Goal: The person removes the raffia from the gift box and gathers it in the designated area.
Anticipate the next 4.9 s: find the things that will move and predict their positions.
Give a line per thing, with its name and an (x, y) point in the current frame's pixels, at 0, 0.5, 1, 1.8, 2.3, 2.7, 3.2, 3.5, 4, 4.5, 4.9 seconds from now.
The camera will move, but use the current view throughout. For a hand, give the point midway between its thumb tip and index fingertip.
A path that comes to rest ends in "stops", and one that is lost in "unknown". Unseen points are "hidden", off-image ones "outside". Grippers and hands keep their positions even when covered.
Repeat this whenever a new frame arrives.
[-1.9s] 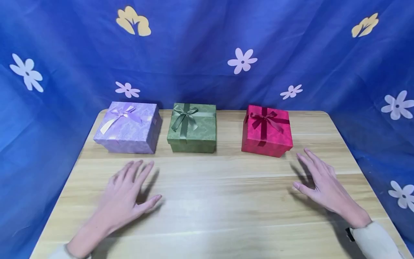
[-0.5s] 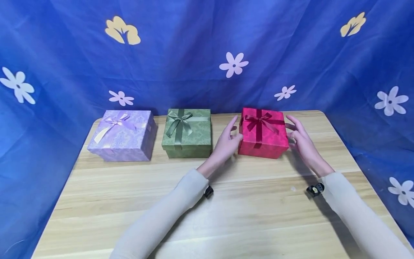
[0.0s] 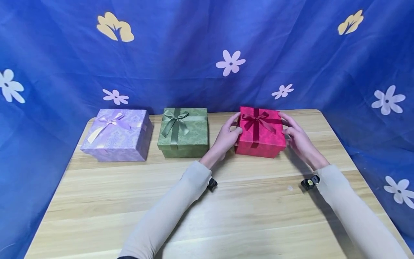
red gift box lid: (261, 129) (259, 126) (259, 125) (264, 116) (268, 119) (272, 125) (287, 140) (282, 161) (272, 173) (265, 174) (263, 173)
left hand: (230, 120) (228, 120) (228, 118) (229, 109) (233, 120) (233, 125) (238, 141) (238, 150) (239, 167) (236, 176) (235, 177)
right hand: (271, 121) (266, 118) (264, 117) (275, 114) (279, 123) (285, 131) (293, 150) (299, 158) (290, 173) (281, 176) (276, 176)

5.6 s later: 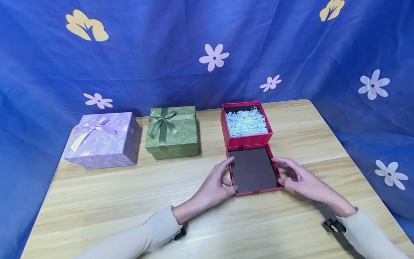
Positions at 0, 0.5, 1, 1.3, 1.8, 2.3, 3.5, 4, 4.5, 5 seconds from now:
clump of light blue raffia: (246, 124) (246, 124) (246, 124) (241, 121) (235, 122) (235, 122) (254, 113) (283, 94) (299, 98) (288, 100)
left hand: (224, 174) (220, 147) (225, 130) (224, 126) (223, 123) (224, 123) (225, 122) stops
right hand: (266, 170) (260, 133) (234, 118) (226, 118) (220, 123) (218, 123) (242, 102) (276, 77) (293, 85) (291, 94)

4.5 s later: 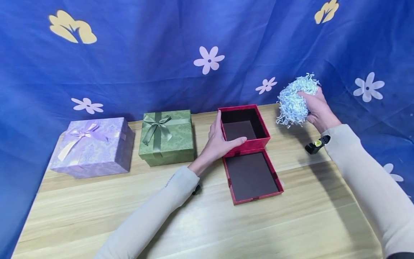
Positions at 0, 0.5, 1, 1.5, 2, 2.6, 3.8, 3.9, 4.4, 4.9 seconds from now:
clump of light blue raffia: (296, 101) (285, 102) stops
left hand: (222, 123) (220, 123) (221, 123) (220, 121) (212, 113) (187, 110) (127, 120) stops
right hand: (288, 88) (286, 96) (284, 98) (285, 96) (285, 99) (257, 105) (186, 120) (181, 121) (176, 123) (175, 122)

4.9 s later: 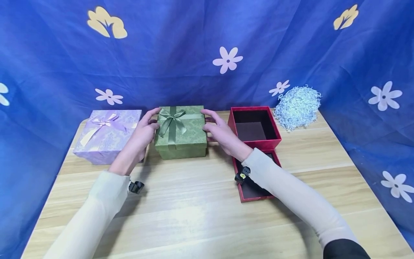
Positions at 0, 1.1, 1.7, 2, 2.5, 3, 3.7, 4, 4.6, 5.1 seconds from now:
green gift box lid: (181, 126) (182, 119) (186, 148) (186, 168) (184, 178) (184, 180) stops
clump of light blue raffia: hidden hidden (177, 130) (177, 130) (177, 130) (177, 130) (177, 130) (177, 130) (177, 130) (167, 132)
left hand: (148, 115) (145, 122) (138, 146) (142, 166) (147, 182) (149, 187) (141, 165) (148, 151) (153, 138) (156, 134)
right hand: (190, 118) (201, 118) (205, 141) (205, 158) (198, 180) (195, 184) (195, 145) (183, 124) (155, 124) (156, 129)

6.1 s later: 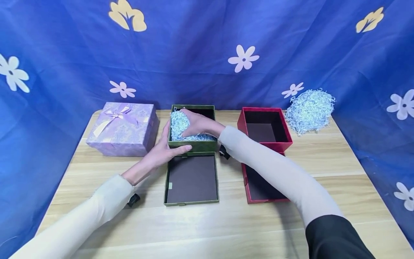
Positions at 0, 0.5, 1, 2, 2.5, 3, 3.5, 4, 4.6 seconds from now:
clump of light blue raffia: (182, 127) (186, 124) (195, 115) (264, 96) (316, 101) (319, 122) (321, 136) stops
right hand: (170, 122) (173, 114) (181, 97) (255, 73) (301, 80) unknown

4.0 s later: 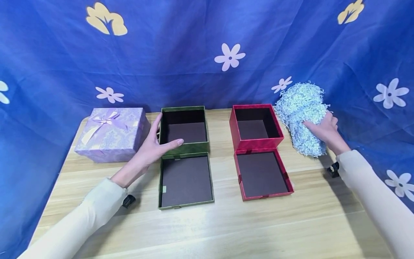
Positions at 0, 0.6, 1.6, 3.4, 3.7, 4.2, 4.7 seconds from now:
left hand: (158, 125) (154, 124) (135, 118) (68, 125) (74, 125) (74, 125) (70, 123)
right hand: (309, 115) (316, 110) (307, 118) (131, 122) (120, 124) (116, 125) (115, 123)

